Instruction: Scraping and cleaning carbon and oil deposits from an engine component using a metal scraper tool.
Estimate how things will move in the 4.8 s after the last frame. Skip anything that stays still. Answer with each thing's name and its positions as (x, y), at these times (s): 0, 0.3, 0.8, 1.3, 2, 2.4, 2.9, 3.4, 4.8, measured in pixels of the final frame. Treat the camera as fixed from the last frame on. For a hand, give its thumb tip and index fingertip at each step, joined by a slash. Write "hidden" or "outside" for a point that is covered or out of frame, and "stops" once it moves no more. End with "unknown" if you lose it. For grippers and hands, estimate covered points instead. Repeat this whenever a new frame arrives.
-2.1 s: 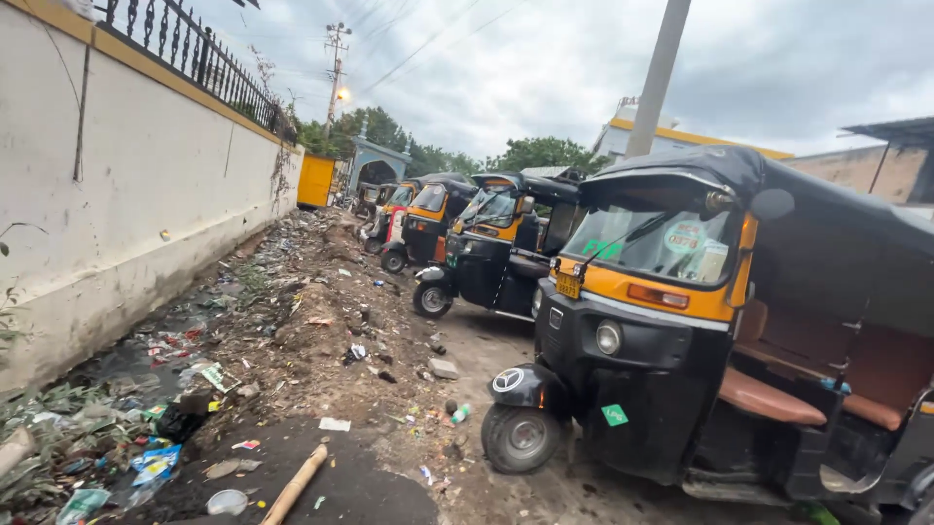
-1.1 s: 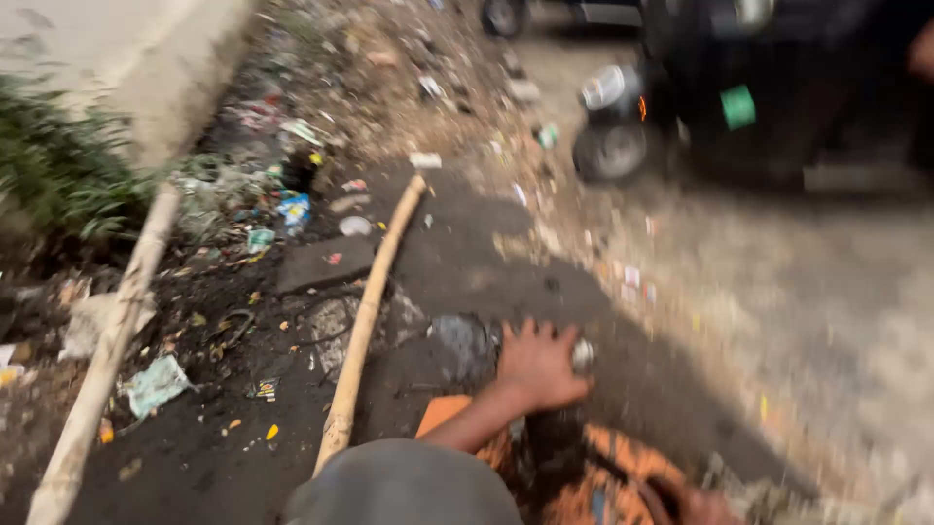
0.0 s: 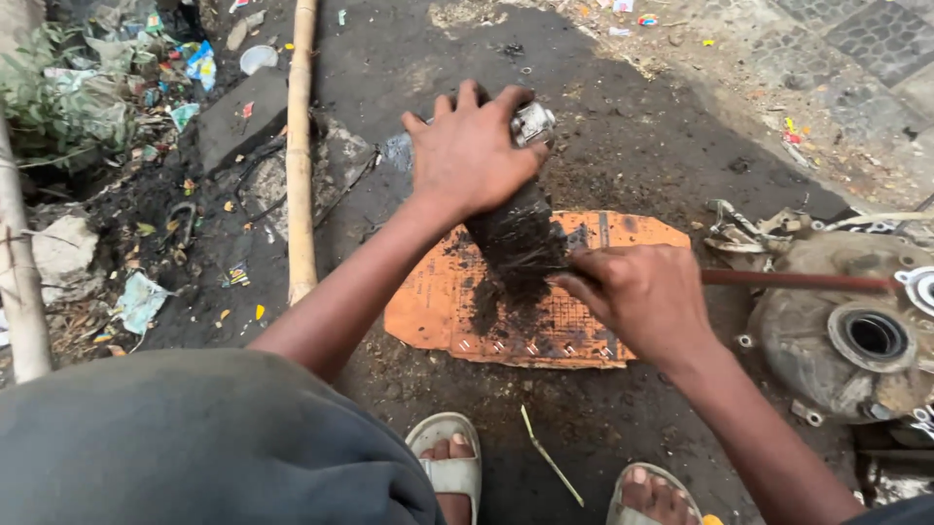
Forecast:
grimy black engine casing: (511, 216) (512, 215) (518, 216) (515, 216) (511, 213) (499, 198) (471, 196) (480, 197) (486, 212)
long red and black metal scraper: (708, 276) (715, 277) (714, 276) (726, 273) (673, 326) (662, 343) (622, 361) (636, 346) (623, 345)
left hand: (543, 157)/(516, 96) (538, 150)/(516, 92) (540, 147)/(523, 92) (542, 147)/(521, 90) (528, 145)/(505, 72) (517, 147)/(501, 86) (463, 119)/(420, 93) (474, 148)/(468, 134) (493, 140)/(457, 74)
right hand: (560, 285)/(578, 269) (571, 280)/(589, 266) (571, 282)/(590, 264) (575, 280)/(597, 264) (570, 296)/(592, 282) (580, 295)/(599, 273) (571, 321)/(565, 294) (578, 305)/(571, 276) (562, 302)/(550, 282)

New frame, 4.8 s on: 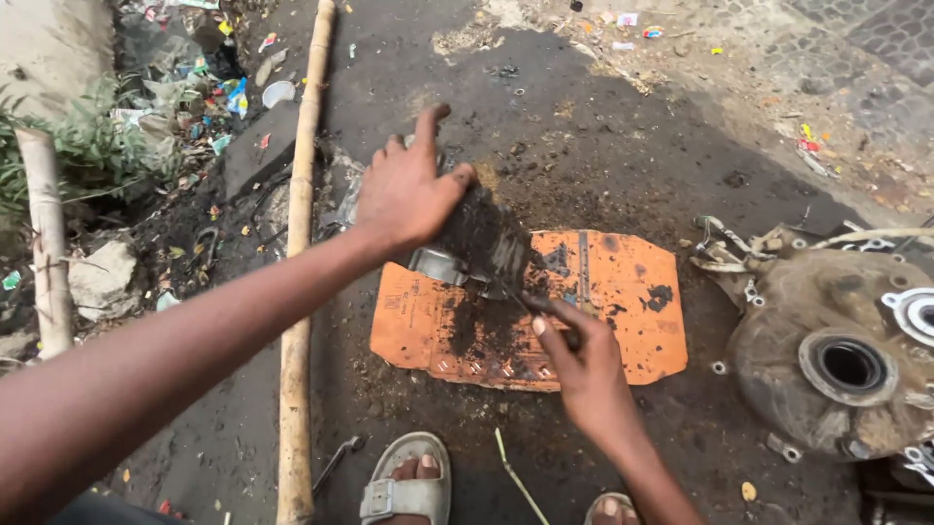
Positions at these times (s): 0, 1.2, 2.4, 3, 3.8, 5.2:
grimy black engine casing: (464, 236) (467, 226) (449, 248) (456, 234) (439, 238) (457, 240)
long red and black metal scraper: (598, 372) (595, 347) (555, 382) (548, 370) (547, 331) (560, 315)
left hand: (466, 168)/(434, 105) (461, 174)/(445, 149) (460, 201)/(427, 134) (448, 168)/(427, 146) (433, 184)/(421, 171) (468, 173)/(450, 159)
right hand: (535, 326)/(529, 304) (546, 298)/(544, 276) (513, 324)/(517, 298) (498, 311)/(502, 288) (498, 288)/(501, 268) (510, 266)/(511, 248)

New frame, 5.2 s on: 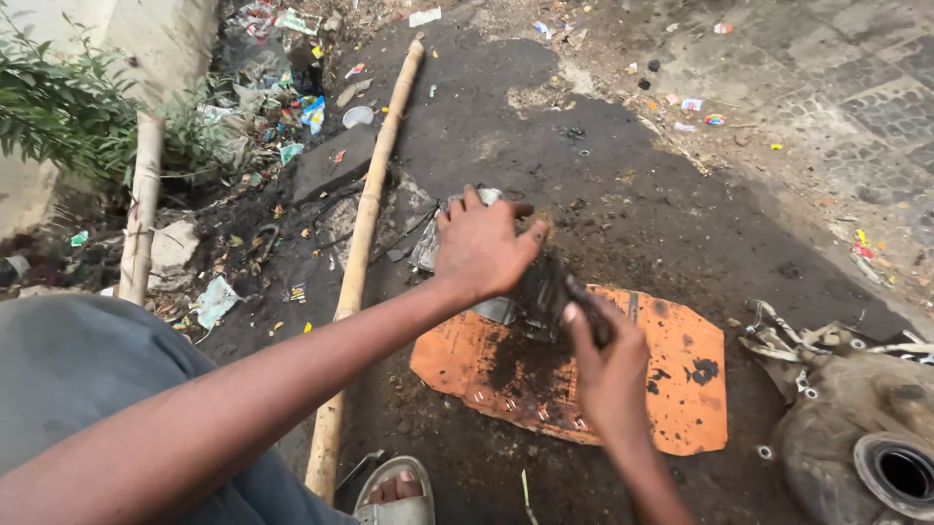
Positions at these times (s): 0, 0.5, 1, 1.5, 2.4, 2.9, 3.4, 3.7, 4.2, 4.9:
grimy black engine casing: (518, 284) (540, 282) (538, 293) (538, 283) (531, 289) (528, 291) (525, 288) (521, 286) (516, 288) (495, 278)
long red and black metal scraper: (613, 372) (616, 407) (602, 427) (619, 419) (637, 418) (637, 411) (619, 407) (607, 394) (652, 367) (660, 287)
left hand: (542, 226)/(522, 210) (553, 233)/(551, 216) (555, 236)/(548, 185) (555, 226)/(538, 171) (557, 235)/(534, 182) stops
right hand: (569, 317)/(570, 300) (572, 348)/(575, 327) (565, 363)/(567, 342) (569, 361)/(570, 337) (584, 371)/(598, 338) (568, 356)/(580, 347) (556, 350)/(565, 345) (549, 349)/(555, 344) (577, 314)/(597, 301) (545, 292)/(551, 282)

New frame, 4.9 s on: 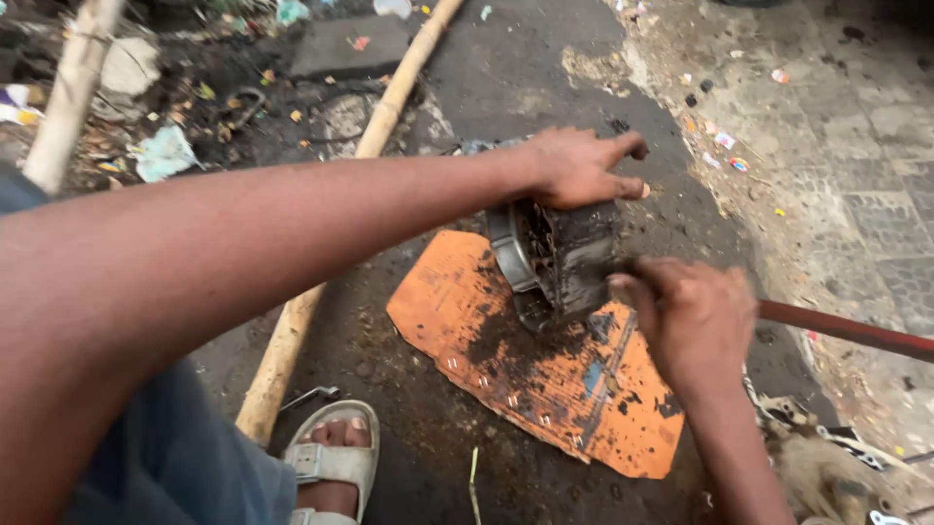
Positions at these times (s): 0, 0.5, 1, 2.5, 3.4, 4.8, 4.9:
grimy black engine casing: (555, 245) (561, 248) (571, 242) (571, 233) (565, 226) (573, 231) (574, 234)
long red and black metal scraper: (759, 309) (744, 317) (725, 412) (698, 519) (660, 487) (670, 488) (669, 474)
left hand: (646, 195)/(637, 160) (667, 194)/(658, 138) (682, 189)/(663, 144) (684, 186)/(663, 140) (670, 176)/(650, 139) (670, 183)/(645, 160) (667, 184)/(640, 168)
right hand: (625, 278)/(632, 269) (615, 280)/(629, 272) (638, 324)/(656, 312) (635, 400)/(677, 435) (636, 402)/(648, 412) (648, 430)/(648, 433) (642, 418)/(640, 430)

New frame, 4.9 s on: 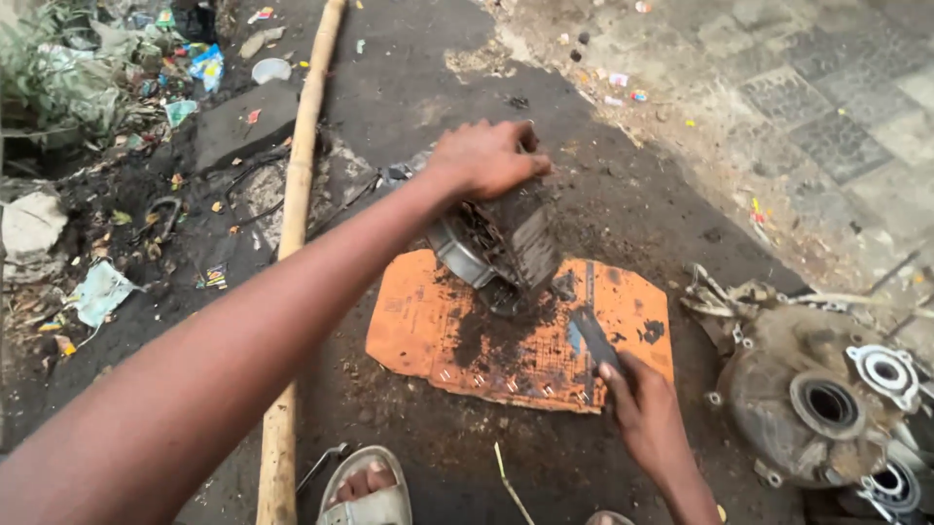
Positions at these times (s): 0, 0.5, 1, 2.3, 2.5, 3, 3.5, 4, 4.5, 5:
grimy black engine casing: (492, 233) (503, 240) (500, 238) (481, 243) (487, 244) (482, 239) (481, 235) (482, 242) (481, 236) (470, 241)
long red and black metal scraper: (642, 408) (650, 384) (545, 357) (576, 372) (600, 381) (589, 382) (592, 372) (595, 371) (646, 330) (640, 315)
left hand: (550, 167)/(527, 159) (546, 192)/(535, 172) (551, 194)/(544, 158) (528, 189)/(521, 163) (526, 191)/(520, 159) (523, 183)/(516, 155) stops
right hand: (604, 370)/(607, 381) (571, 332)/(579, 338) (493, 315)/(504, 329) (531, 318)/(547, 329) (537, 324)/(551, 339) (537, 326)/(548, 337) (535, 322)/(548, 340) (530, 310)/(543, 341) (556, 290)/(573, 297) (544, 290)/(566, 275)

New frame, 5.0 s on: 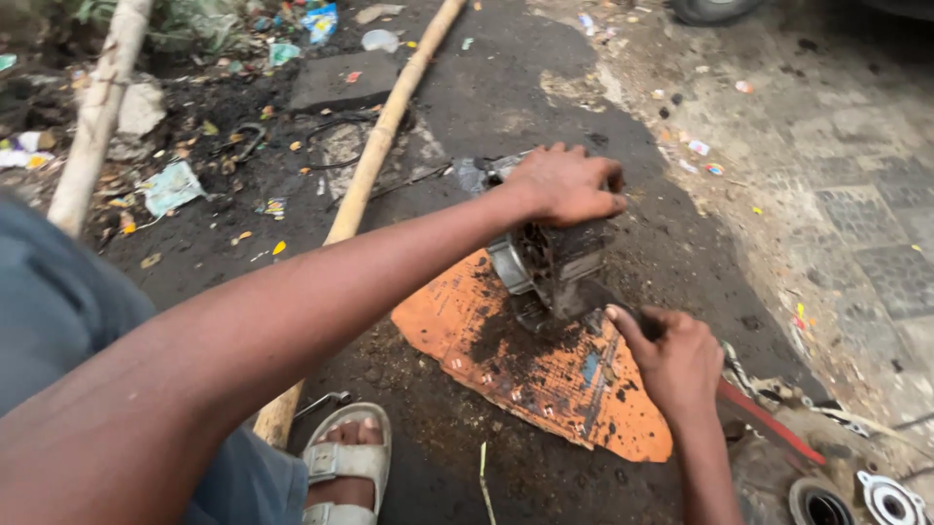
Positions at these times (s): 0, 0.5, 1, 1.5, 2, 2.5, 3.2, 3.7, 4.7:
long red and black metal scraper: (698, 375) (716, 356) (707, 355) (698, 366) (701, 365) (638, 440) (609, 416) (609, 409) (601, 424)
right hand: (605, 318)/(630, 311) (616, 312)/(639, 313) (598, 320)/(628, 314) (604, 317)/(626, 316) (596, 314)/(618, 316) (596, 354)/(602, 348) (585, 359)/(593, 334) (596, 340)/(607, 322) (587, 350)/(598, 337)

